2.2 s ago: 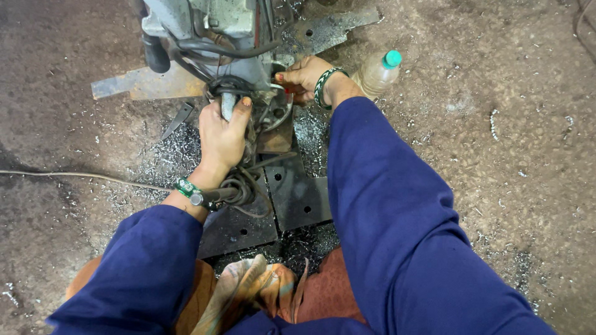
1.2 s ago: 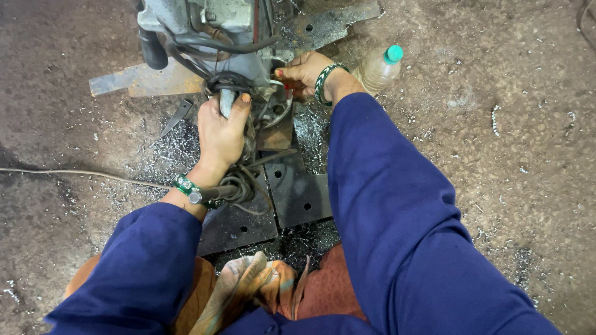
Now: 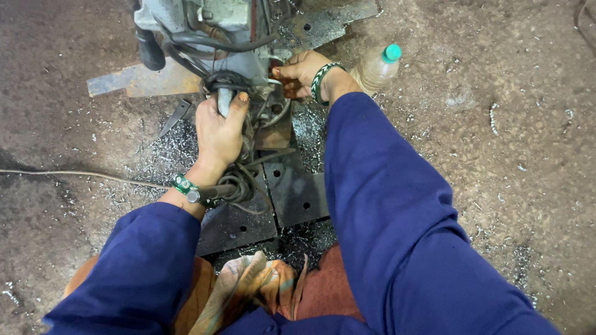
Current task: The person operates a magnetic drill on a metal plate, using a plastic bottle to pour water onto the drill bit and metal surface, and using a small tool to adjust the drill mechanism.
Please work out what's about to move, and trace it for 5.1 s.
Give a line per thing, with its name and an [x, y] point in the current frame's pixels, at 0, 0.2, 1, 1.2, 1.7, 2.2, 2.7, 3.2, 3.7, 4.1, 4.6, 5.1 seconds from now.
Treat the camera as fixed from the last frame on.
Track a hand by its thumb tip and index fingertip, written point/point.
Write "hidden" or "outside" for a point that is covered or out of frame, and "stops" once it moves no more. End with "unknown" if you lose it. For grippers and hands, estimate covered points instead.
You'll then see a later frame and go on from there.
left hand: [246, 96]/[235, 113] [248, 87]/[242, 94] [246, 83]/[235, 98] [242, 78]/[234, 95] [236, 75]/[222, 104] [238, 76]/[224, 108] [236, 75]/[224, 107] [236, 75]/[225, 106] [237, 75]/[225, 104] [237, 75]/[226, 107] [237, 75]/[225, 108] [238, 75]/[230, 101]
right hand: [274, 70]/[278, 75] [274, 72]/[278, 78] [274, 70]/[273, 70] [273, 69]/[272, 71] [270, 67]/[270, 72] [270, 69]/[270, 71] [270, 69]/[270, 72] [272, 69]/[268, 72] [271, 69]/[269, 73] [272, 68]/[269, 72] [272, 69]/[270, 71] [284, 94]/[290, 99]

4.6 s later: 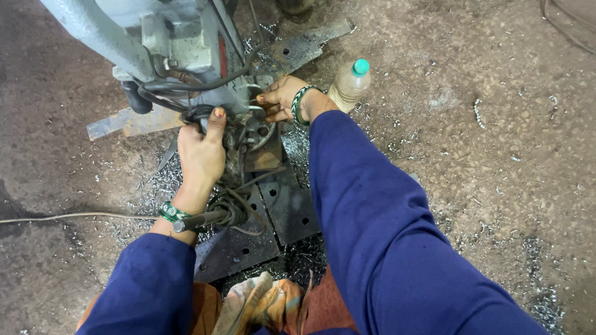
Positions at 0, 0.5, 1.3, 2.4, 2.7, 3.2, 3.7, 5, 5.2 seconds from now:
plastic bottle with green cap: [349, 87] [349, 87] [326, 77] [338, 75] stops
left hand: [221, 110]/[215, 140] [221, 111]/[219, 133] [224, 115]/[217, 137] [222, 116]/[215, 145] [225, 117]/[216, 144] [223, 119]/[213, 142] [224, 120]/[211, 146] [222, 111]/[220, 128] [222, 113]/[219, 133]
right hand: [258, 98]/[259, 98] [273, 118]/[280, 122] [316, 107]/[345, 81] [322, 71]/[325, 71] [320, 70]/[322, 71] [321, 70]/[323, 69] [321, 73]/[322, 71] [333, 94]/[350, 77] [335, 96]/[355, 82]

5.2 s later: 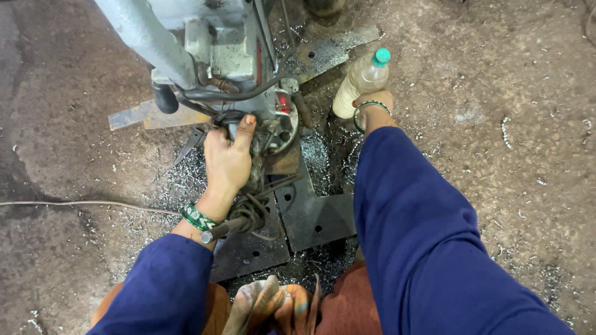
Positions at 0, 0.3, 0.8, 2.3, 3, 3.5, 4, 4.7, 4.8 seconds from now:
right hand: [356, 101]/[376, 88] [347, 106]/[354, 96] [298, 91]/[303, 96] [279, 98]/[280, 100] [277, 100]/[284, 100] [281, 101]/[284, 100] stops

